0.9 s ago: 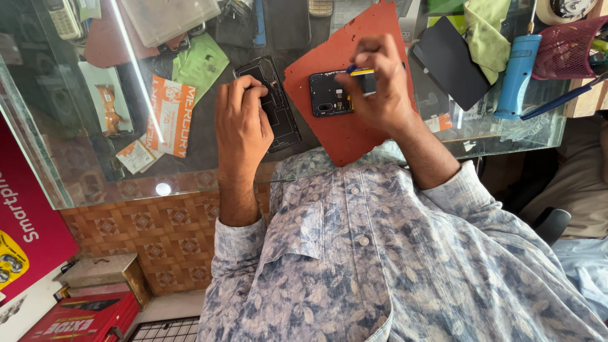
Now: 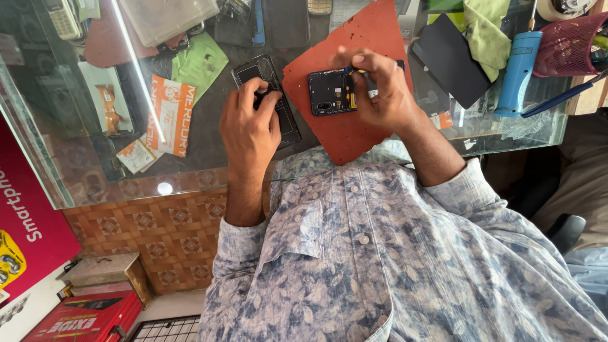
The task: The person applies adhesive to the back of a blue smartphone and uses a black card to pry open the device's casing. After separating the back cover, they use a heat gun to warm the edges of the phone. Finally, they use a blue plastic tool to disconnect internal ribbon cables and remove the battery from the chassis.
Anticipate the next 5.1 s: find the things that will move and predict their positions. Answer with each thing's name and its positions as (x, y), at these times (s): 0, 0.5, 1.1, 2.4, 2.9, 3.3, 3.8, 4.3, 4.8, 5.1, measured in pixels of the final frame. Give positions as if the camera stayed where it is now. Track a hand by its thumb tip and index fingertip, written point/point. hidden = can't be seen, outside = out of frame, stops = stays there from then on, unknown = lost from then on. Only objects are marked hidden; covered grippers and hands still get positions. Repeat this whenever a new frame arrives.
small blue screwdriver: (352, 68) (355, 67) (354, 65) (349, 73) (399, 50) (379, 59) (348, 76) (340, 79) (325, 82) (316, 84)
left hand: (271, 106)/(274, 93) (270, 118)/(279, 111) (262, 123)/(270, 118) (342, 79)/(339, 73) (344, 74)/(338, 70) (301, 77)/(294, 78) (266, 123)/(258, 122) (267, 124)/(267, 116) (330, 120)/(319, 94) (329, 121)/(320, 95)
right hand: (353, 73)/(360, 56) (349, 75)/(361, 54) (353, 72)/(367, 48) (356, 91)/(358, 51) (386, 55)/(423, 18) (366, 71)/(401, 42) (342, 88)/(358, 76) (334, 90)/(339, 79) (333, 92)/(332, 80) (333, 92)/(333, 77)

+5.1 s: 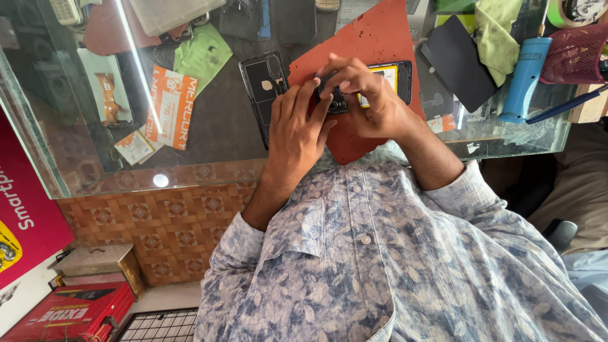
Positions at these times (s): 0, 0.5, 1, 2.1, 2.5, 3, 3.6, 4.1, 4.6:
small blue screwdriver: (325, 84) (321, 86) (343, 75) (365, 51) (347, 64) (338, 66) (340, 61) (335, 67) (334, 69)
left hand: (334, 121)/(327, 95) (330, 122)/(325, 96) (331, 122)/(324, 98) (321, 88)/(316, 81) (322, 107)/(309, 84) (334, 114)/(313, 85) (320, 120)/(313, 108) (324, 116)/(319, 113) (322, 112)/(314, 112)
right hand: (341, 92)/(344, 77) (339, 89)/(342, 72) (341, 85)/(353, 58) (355, 67)/(386, 35) (342, 73)/(361, 55) (336, 70)/(346, 60) (337, 70)/(349, 51) (331, 76)/(344, 56) (341, 72)/(343, 49)

